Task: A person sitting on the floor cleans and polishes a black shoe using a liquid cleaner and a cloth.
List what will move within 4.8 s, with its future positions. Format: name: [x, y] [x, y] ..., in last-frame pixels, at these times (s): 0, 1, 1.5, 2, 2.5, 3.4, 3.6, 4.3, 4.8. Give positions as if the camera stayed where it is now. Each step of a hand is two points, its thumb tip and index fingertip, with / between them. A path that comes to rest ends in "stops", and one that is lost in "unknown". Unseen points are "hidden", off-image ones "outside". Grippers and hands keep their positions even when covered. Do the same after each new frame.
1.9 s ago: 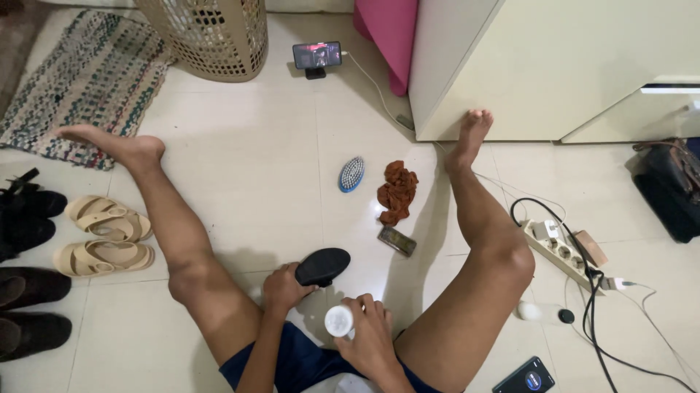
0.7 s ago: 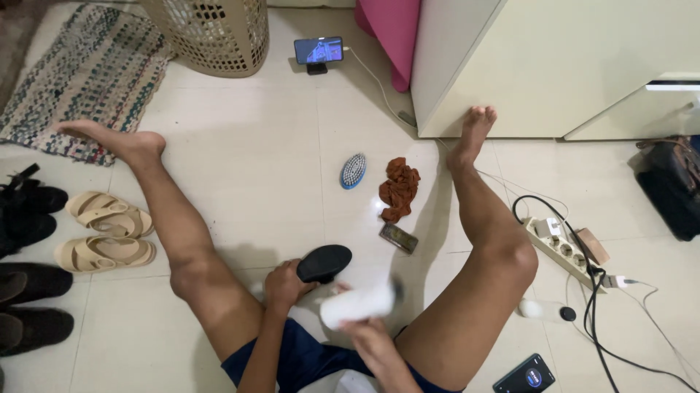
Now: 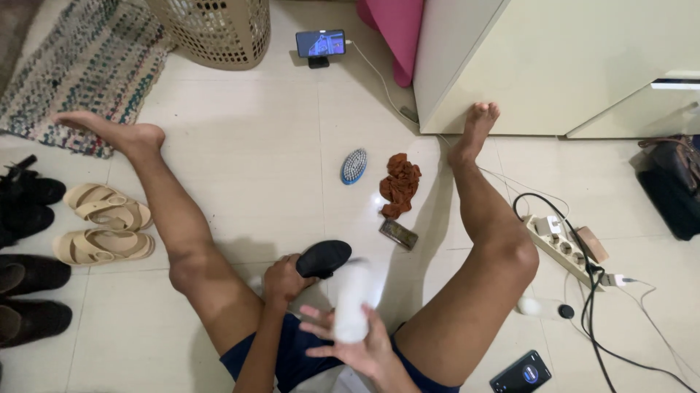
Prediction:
white plastic bottle: [352, 302] [336, 351] [369, 333] [370, 304] [346, 299] [340, 313] [338, 318] [340, 317] [330, 314]
black bottle cap: [358, 261] [367, 316] [383, 279] [370, 269] [353, 263] [362, 269] [351, 272] [357, 276] [363, 295]
right hand: [365, 306]/[332, 320] [349, 349]/[321, 337] [371, 354]/[350, 320] [370, 296]/[351, 285] [356, 288]/[340, 279] [337, 311]/[353, 281] [340, 318]/[346, 288] [355, 298]/[332, 288] [340, 316]/[335, 291]

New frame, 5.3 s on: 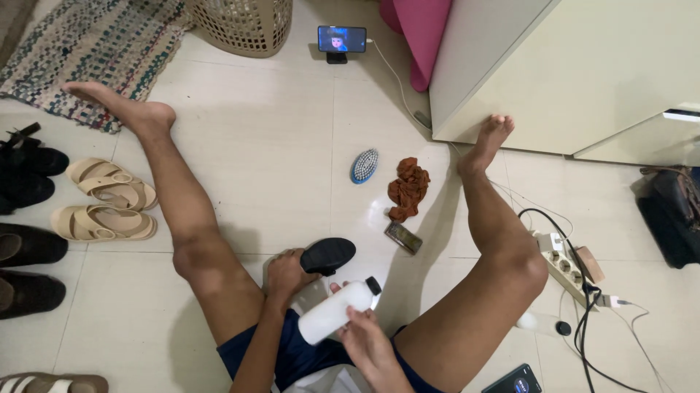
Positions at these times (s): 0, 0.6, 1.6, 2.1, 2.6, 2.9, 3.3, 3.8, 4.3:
white plastic bottle: [337, 311] [333, 314] [350, 312] [348, 307] [348, 328] [354, 325] [387, 321] [640, 313] [638, 304]
black bottle cap: [373, 286] [363, 278] [382, 283] [356, 269] [353, 339] [356, 322] [399, 303] [697, 315] [624, 265]
left hand: [318, 277]/[304, 258] [318, 277]/[303, 258] [318, 276]/[302, 258] [319, 276]/[303, 258] [319, 277]/[304, 255] [319, 278]/[305, 258] [323, 279]/[305, 254] [319, 285]/[300, 265] [332, 292]/[307, 261]
right hand: [347, 311]/[345, 286] [357, 296]/[341, 289] [338, 324]/[335, 287] [347, 318]/[340, 289] [339, 337]/[343, 297] [337, 346]/[343, 312] [374, 321]/[387, 300] [638, 297]/[673, 296] [613, 270]/[620, 268]

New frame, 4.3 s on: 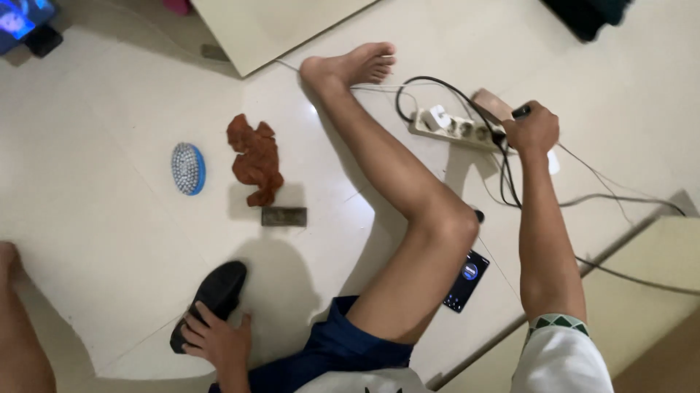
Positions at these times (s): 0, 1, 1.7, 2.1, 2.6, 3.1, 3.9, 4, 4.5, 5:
black shoe: [211, 305] [207, 295] [190, 327] stops
white plastic bottle: [544, 151] [384, 194] [280, 298] [285, 309] [277, 316] [269, 315] [276, 303] [282, 295] [309, 212] [322, 196]
black bottle cap: [521, 111] [341, 208] [273, 310] [273, 322] [266, 324] [252, 332] [249, 330] [244, 334] [236, 334] [234, 329]
left hand: [246, 313]/[198, 306] [232, 299]/[190, 292] [240, 331]/[240, 315] [274, 336]/[257, 325] [271, 328]/[254, 328] [260, 337]/[243, 327] [251, 323]/[254, 337] [246, 325]/[253, 337] [240, 322]/[248, 323] [239, 324]/[243, 324]
right hand: [512, 123]/[518, 117] [345, 216]/[333, 202] [292, 309]/[274, 282] [288, 321]/[275, 299] [286, 325]/[269, 303] [273, 327]/[261, 303] [281, 314]/[270, 292] [285, 304]/[278, 282] [315, 221]/[307, 199] [325, 207]/[310, 189]

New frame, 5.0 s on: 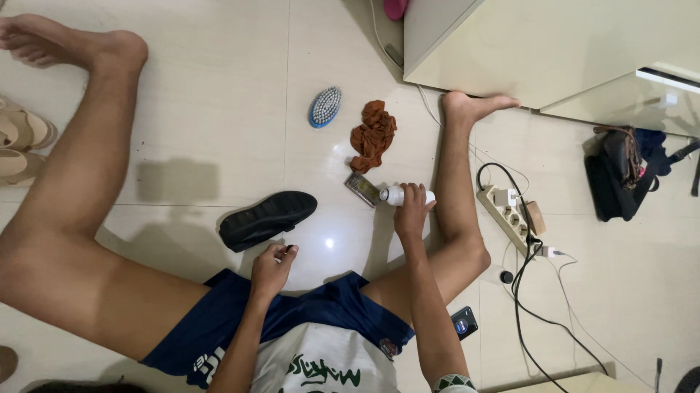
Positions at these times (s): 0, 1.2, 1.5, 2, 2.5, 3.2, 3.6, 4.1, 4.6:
white plastic bottle: [406, 196] [399, 197] [393, 212] [339, 265] [329, 280] [327, 287] [331, 300] [334, 293] [331, 306]
black bottle cap: [284, 251] [287, 251] [296, 248] [331, 261] [313, 270] [306, 282] [321, 285] [318, 286] [326, 298]
left hand: [296, 248]/[289, 252] [297, 249]/[291, 250] [305, 253]/[298, 242] [342, 268]/[327, 256] [323, 268]/[301, 284] [317, 278]/[294, 294] [324, 291]/[307, 289] [325, 285]/[301, 306] [333, 299]/[313, 308]
right hand: [400, 206]/[402, 185] [393, 207]/[404, 188] [378, 221]/[399, 200] [331, 275]/[338, 250] [319, 296]/[333, 259] [322, 299]/[330, 266] [331, 320]/[331, 279] [329, 300]/[338, 268] [327, 330]/[320, 294]

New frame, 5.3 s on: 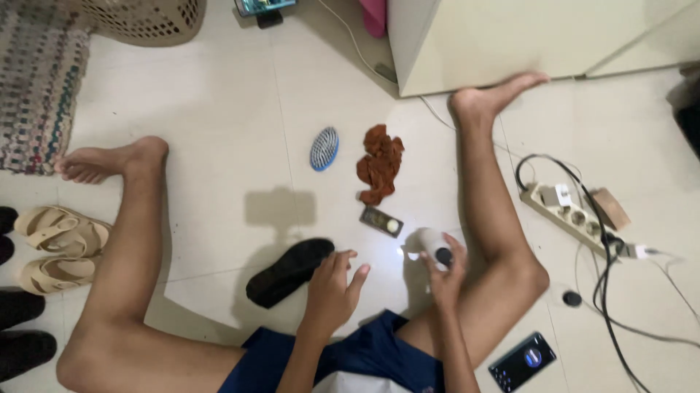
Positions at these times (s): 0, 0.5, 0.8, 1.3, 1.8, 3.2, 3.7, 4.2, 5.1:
black shoe: [289, 272] [289, 272] [289, 272] [289, 272] [289, 272] [289, 272] [295, 255] [329, 244] [333, 250]
white plastic bottle: [433, 247] [438, 220] stops
black bottle cap: [444, 257] [450, 221] stops
rust-brown cloth: [380, 164] [382, 141] [378, 149] [288, 243] [266, 266] [194, 238] [184, 233] stops
dark rectangular sponge: [382, 222] [382, 222] [382, 222] [382, 222] [382, 222] [382, 222] [378, 215] [342, 248] [349, 259]
left hand: [365, 264]/[355, 253] [383, 161]/[371, 152] [382, 154]/[373, 170] [293, 255]/[283, 246] [303, 270]/[288, 276] [88, 148]/[64, 160] [77, 147]/[85, 163] [311, 272]/[291, 246] [308, 282]/[297, 257]
right hand: [420, 253]/[444, 235] [504, 138]/[504, 121] [498, 159]/[480, 132] [306, 247]/[306, 256] [306, 256]/[301, 239] [373, 231]/[408, 213] [376, 228]/[393, 213] [344, 243]/[350, 229] [361, 244]/[348, 240]

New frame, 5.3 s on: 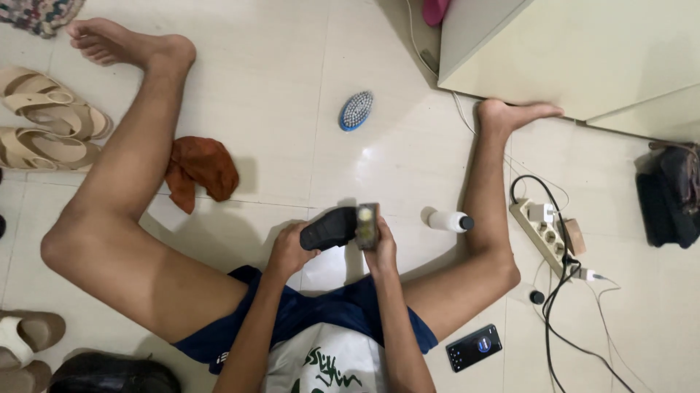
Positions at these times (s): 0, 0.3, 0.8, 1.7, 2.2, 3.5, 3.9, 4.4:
black shoe: [329, 228] [325, 230] [332, 225] [332, 226] [341, 227] [344, 230] [340, 233] [347, 237]
dark rectangular sponge: [367, 226] [339, 219] [335, 231] [331, 235] [323, 209] [330, 226] [337, 247] [329, 219]
right hand: [382, 220]/[368, 215] [333, 228]/[337, 208] [328, 240]/[331, 222] [327, 243]/[329, 228] [312, 215]/[319, 203] [318, 230]/[325, 217] [325, 248]/[333, 235] [317, 226]/[325, 212]

